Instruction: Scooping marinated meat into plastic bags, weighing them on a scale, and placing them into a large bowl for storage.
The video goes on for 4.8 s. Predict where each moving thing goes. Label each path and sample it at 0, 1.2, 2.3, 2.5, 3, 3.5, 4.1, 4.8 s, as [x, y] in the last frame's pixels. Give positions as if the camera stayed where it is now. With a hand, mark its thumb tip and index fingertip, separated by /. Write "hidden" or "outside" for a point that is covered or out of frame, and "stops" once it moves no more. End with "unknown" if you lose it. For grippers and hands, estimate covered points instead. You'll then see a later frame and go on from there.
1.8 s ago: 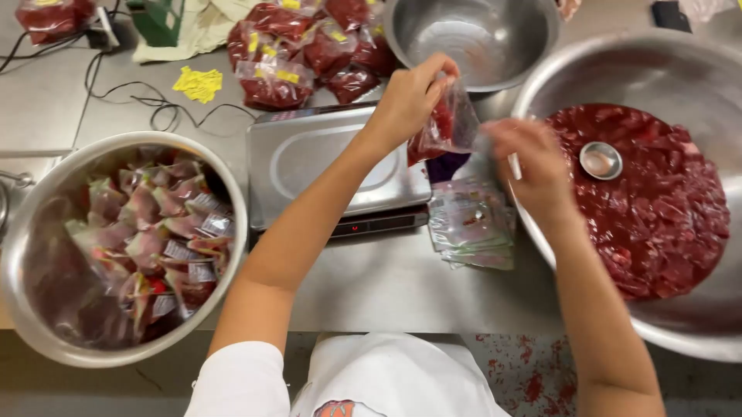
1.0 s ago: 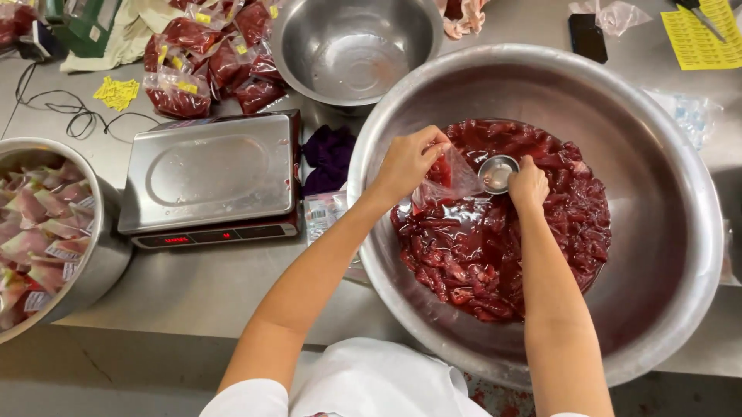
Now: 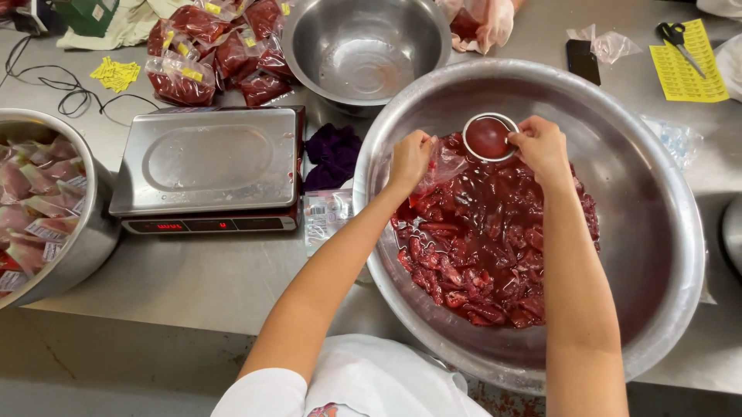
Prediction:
clear plastic bag of meat: [438, 169] [437, 169] [206, 154] [204, 157] [202, 155] [212, 161] [374, 196] [485, 227]
small metal scoop cup: [490, 137] [481, 195] [473, 216] stops
left hand: [434, 138]/[434, 146] [439, 144]/[437, 150] [181, 132]/[183, 129] [181, 135]/[183, 131] [159, 137]/[158, 128] [188, 140]/[193, 141] [334, 167]/[356, 153] [487, 244]/[482, 237]
right hand: [510, 135]/[513, 133] [472, 181]/[465, 149] [232, 159]/[240, 109] [227, 158]/[241, 111] [229, 158]/[242, 109] [218, 148]/[214, 143] [390, 168]/[388, 173] [498, 219]/[503, 232]

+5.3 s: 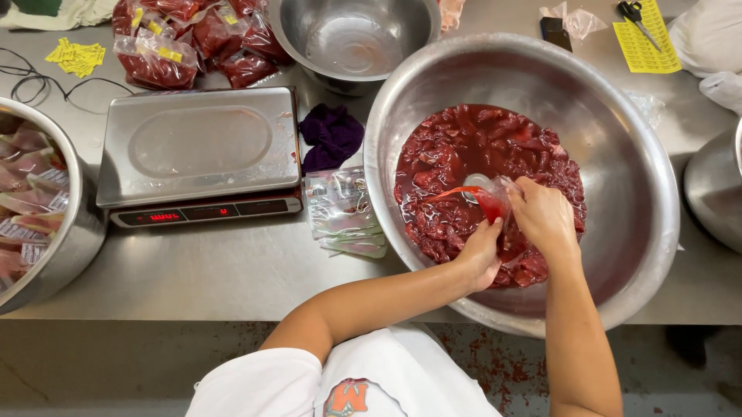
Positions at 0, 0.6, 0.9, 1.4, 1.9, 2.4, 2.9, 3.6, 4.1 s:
clear plastic bag of meat: [493, 202] [345, 165] [227, 128] [221, 137] [222, 132] [223, 135] [227, 133] [352, 54] [352, 66]
left hand: [500, 214]/[497, 214] [321, 130]/[320, 124] [189, 105]/[191, 103] [198, 126]/[189, 113] [196, 123]/[189, 108] [188, 119]/[181, 117] [188, 128]/[169, 109] [168, 145]/[160, 132] [171, 141]/[164, 128]
right hand: [510, 193]/[512, 202] [359, 140]/[351, 139] [228, 105]/[226, 102] [220, 131]/[231, 93] [225, 131]/[230, 95] [225, 126]/[238, 92] [231, 104]/[228, 103] [351, 28]/[348, 28] [354, 62]/[347, 36]

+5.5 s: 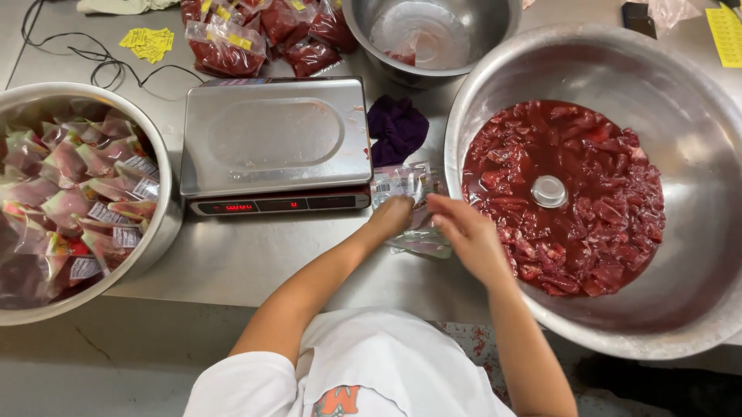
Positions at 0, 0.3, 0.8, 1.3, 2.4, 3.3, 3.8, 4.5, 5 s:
printed plastic pouch: [408, 191] [400, 191] [397, 141] [395, 135] [528, 117] [513, 127] [506, 125] [500, 133] [496, 155]
handful of marinated meat: hidden hidden hidden hidden hidden [507, 162] [525, 159] [511, 131] hidden
left hand: [408, 214]/[408, 211] [407, 208]/[404, 205] [410, 176]/[406, 171] [401, 177]/[410, 148] [522, 115]/[539, 95] [507, 121]/[517, 108] [502, 119]/[507, 113] [506, 113]/[507, 113] [503, 112]/[504, 112]
right hand: [429, 221]/[425, 199] [421, 224]/[418, 208] [406, 205]/[410, 184] [418, 162]/[425, 142] [492, 167]/[503, 158] [492, 183]/[497, 153] [518, 169]/[512, 154] [507, 123]/[505, 113] [500, 133]/[493, 131]

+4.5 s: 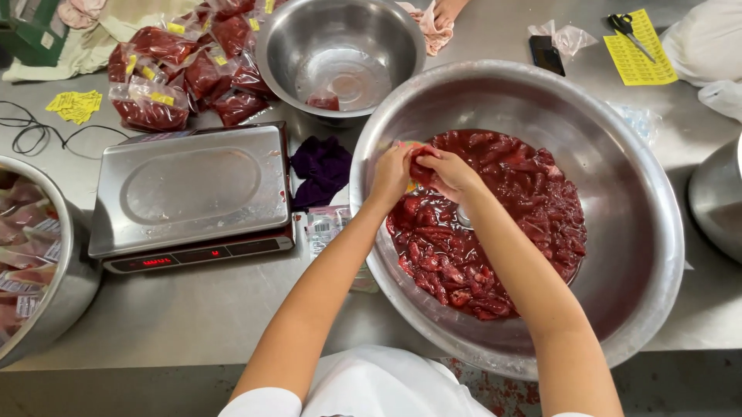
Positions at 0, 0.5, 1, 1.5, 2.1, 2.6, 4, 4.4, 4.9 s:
printed plastic pouch: [412, 169] [411, 190] [418, 172] [423, 177] [418, 186] [431, 181] [191, 184] [195, 181] [276, 138]
handful of marinated meat: hidden hidden [494, 143] [486, 152] [426, 173] hidden hidden hidden hidden
left hand: [412, 151]/[416, 149] [409, 150]/[414, 149] [408, 148]/[414, 144] [412, 148]/[417, 147] [421, 160]/[425, 162] [439, 150]/[445, 155] [231, 166]/[206, 147] [225, 162]/[219, 152] [257, 111]/[263, 99]
right hand: [416, 159]/[417, 149] [409, 170]/[404, 168] [487, 157]/[483, 147] [483, 159]/[480, 146] [429, 188]/[430, 164] [466, 166]/[471, 169] [495, 281]/[493, 281] [488, 284]/[489, 279] [497, 251]/[495, 236]

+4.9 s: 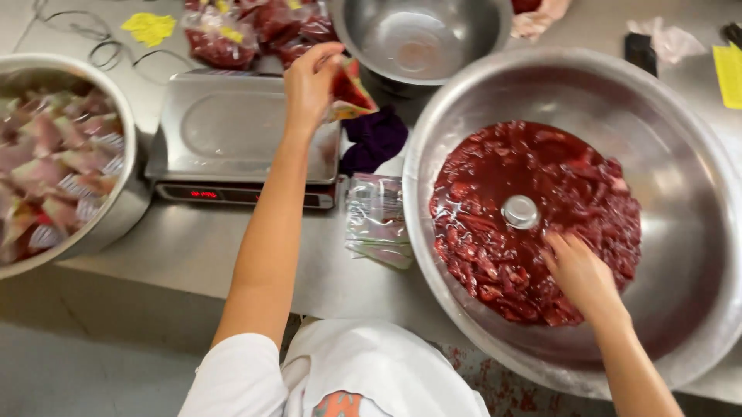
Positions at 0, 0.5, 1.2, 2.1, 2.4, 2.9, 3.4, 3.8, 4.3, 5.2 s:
small metal scoop cup: [521, 212] [532, 187] [501, 183] [521, 175] [522, 175] [530, 144] [521, 145] [520, 201] stops
printed plastic pouch: [347, 93] [493, 169] [485, 159] [481, 161] [481, 161] [483, 167] [479, 166] [489, 167] [312, 95] [265, 114]
left hand: [335, 61]/[343, 50] [511, 139]/[518, 135] [496, 128]/[492, 133] [484, 133]/[483, 141] [482, 135]/[483, 141] [483, 142]/[482, 150] [482, 142]/[481, 151] [495, 136]/[497, 141] [279, 57]/[296, 51] [244, 93]/[249, 95]
right hand: [544, 253]/[545, 237] [549, 194]/[552, 194] [514, 193]/[517, 191] [544, 180]/[544, 177] [541, 182]/[541, 180] [558, 145]/[556, 144] [553, 147]/[549, 150] [507, 189]/[509, 176] [337, 94]/[335, 95] [271, 126]/[288, 76]

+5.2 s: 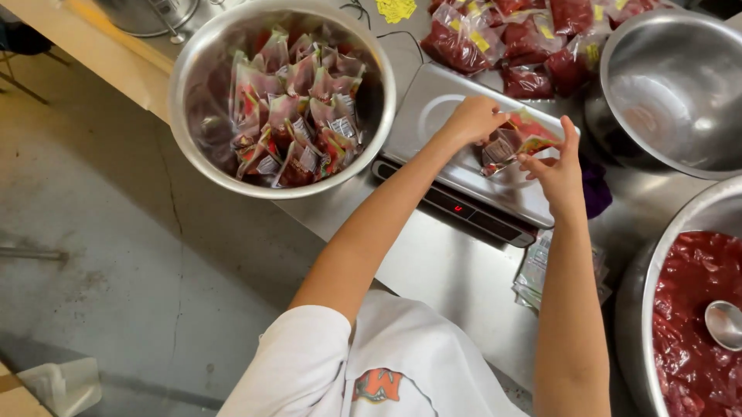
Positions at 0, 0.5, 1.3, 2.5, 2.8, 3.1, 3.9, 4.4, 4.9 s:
printed plastic pouch: [515, 141] [511, 145] [507, 144] [506, 146] [503, 145] [503, 166] [437, 107] [273, 136] [269, 146]
left hand: [510, 117]/[499, 116] [504, 116]/[494, 120] [487, 116]/[481, 122] [489, 115]/[488, 102] [488, 107]/[486, 110] [517, 130]/[522, 132] [263, 148]/[250, 136] [276, 138]/[276, 143] [280, 123]/[280, 125]
right hand: [520, 157]/[568, 119] [515, 156]/[562, 115] [519, 151]/[553, 117] [506, 155]/[535, 115] [495, 155]/[525, 115] [510, 141]/[520, 125] [453, 90]/[437, 84] [284, 118]/[268, 125] [266, 176]/[261, 175]

